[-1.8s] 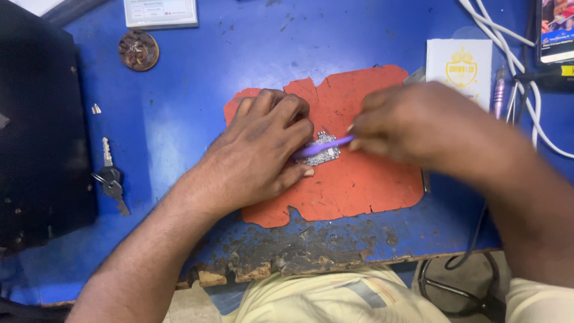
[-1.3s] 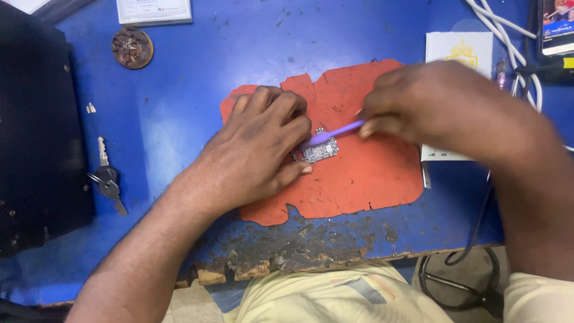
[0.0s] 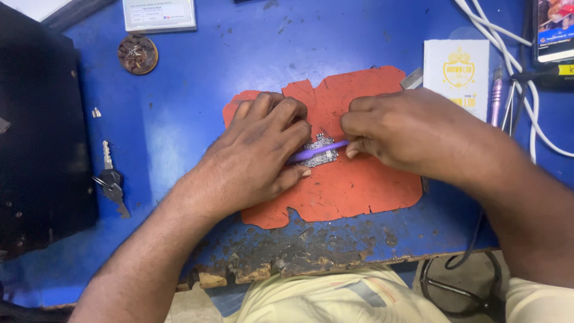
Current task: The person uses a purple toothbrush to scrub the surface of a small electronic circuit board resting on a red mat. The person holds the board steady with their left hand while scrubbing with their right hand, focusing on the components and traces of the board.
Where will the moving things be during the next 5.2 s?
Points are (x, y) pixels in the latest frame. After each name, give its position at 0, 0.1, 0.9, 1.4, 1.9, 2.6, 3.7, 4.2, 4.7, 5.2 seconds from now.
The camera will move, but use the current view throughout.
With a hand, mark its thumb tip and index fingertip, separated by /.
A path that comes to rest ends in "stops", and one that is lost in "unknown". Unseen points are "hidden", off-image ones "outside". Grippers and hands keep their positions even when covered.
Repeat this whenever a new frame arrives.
purple toothbrush: (325, 148) (342, 139) (348, 135) (329, 151) (351, 129) (341, 138) (344, 140) (331, 151) (350, 133) (328, 146)
right hand: (358, 152)/(360, 138) (370, 140)/(375, 128) (378, 136)/(376, 121) (364, 153)/(366, 139) (381, 128)/(387, 113) (372, 140)/(369, 129) (378, 138)/(376, 131) (358, 155)/(361, 139) (384, 131)/(390, 120) (359, 151)/(362, 137)

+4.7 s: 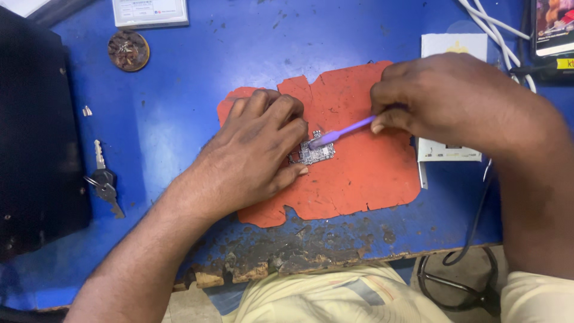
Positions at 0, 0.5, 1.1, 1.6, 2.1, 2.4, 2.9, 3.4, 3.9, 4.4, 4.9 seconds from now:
purple toothbrush: (348, 129) (326, 143) (336, 132) (334, 135) (337, 131) (343, 125) (325, 140) (340, 130) (326, 143) (340, 132) (330, 144)
right hand: (382, 127)/(388, 116) (357, 148)/(359, 134) (374, 125)/(368, 123) (371, 125)/(358, 114) (374, 121)/(370, 111) (374, 115)/(371, 103) (362, 134)/(356, 125) (371, 121)/(369, 107) (359, 137)/(365, 128) (369, 127)/(376, 114) (364, 141)/(368, 125)

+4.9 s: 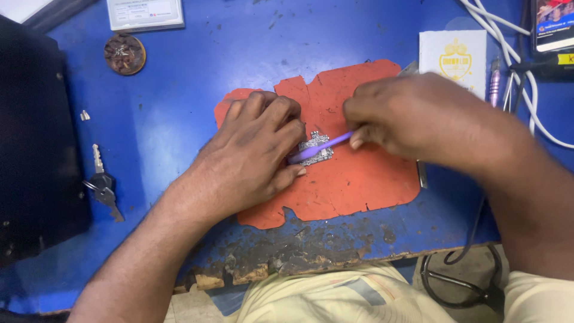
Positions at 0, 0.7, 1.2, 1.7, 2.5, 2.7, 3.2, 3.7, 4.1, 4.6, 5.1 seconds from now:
purple toothbrush: (327, 144) (333, 137) (323, 148) (330, 141) (329, 138) (340, 132) (330, 146) (339, 139) (328, 148) (341, 134) (330, 145)
right hand: (361, 141)/(366, 125) (365, 131)/(371, 117) (354, 144)/(363, 130) (367, 133)/(359, 123) (364, 135)/(369, 124) (372, 127)/(373, 116) (362, 144)/(364, 126) (369, 132)/(370, 118) (361, 143)/(361, 127) (366, 128)/(378, 112) (359, 142)/(365, 125)

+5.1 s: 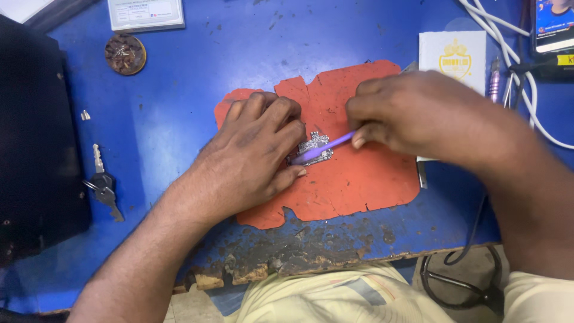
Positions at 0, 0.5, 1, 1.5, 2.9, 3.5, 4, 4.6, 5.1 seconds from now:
purple toothbrush: (330, 145) (340, 135) (330, 145) (338, 136) (333, 143) (329, 146) (346, 135) (339, 140) (329, 148)
right hand: (359, 142)/(365, 125) (365, 130)/(371, 114) (359, 142)/(366, 125) (365, 130)/(373, 117) (360, 142)/(365, 122) (354, 144)/(358, 125) (371, 129)/(375, 113) (364, 139)/(367, 118) (359, 142)/(364, 128)

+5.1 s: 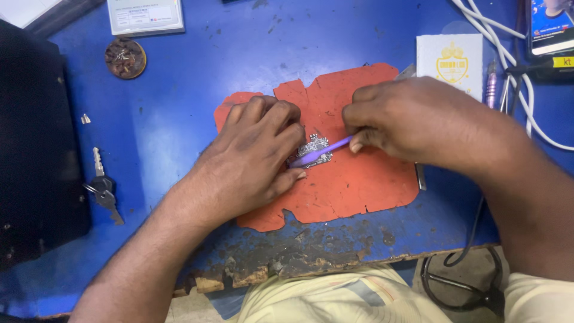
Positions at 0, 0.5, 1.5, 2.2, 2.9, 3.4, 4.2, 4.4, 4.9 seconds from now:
purple toothbrush: (327, 150) (337, 141) (338, 144) (337, 143) (333, 144) (333, 145) (338, 141) (332, 146) (333, 146)
right hand: (357, 144)/(362, 130) (365, 136)/(365, 121) (363, 142)/(368, 124) (367, 140)/(365, 126) (366, 136)/(360, 125) (364, 140)/(367, 127) (367, 137)/(367, 123) (360, 140)/(363, 127) (357, 142)/(365, 125)

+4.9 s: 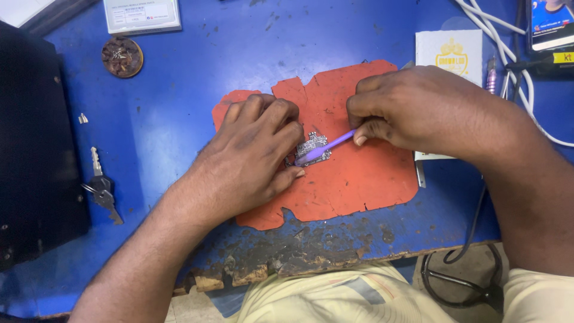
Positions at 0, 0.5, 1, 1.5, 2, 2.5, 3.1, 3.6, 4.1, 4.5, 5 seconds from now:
purple toothbrush: (332, 144) (334, 143) (333, 143) (332, 144) (330, 144) (325, 147) (328, 145) (326, 146) (341, 135) (336, 137) (331, 144)

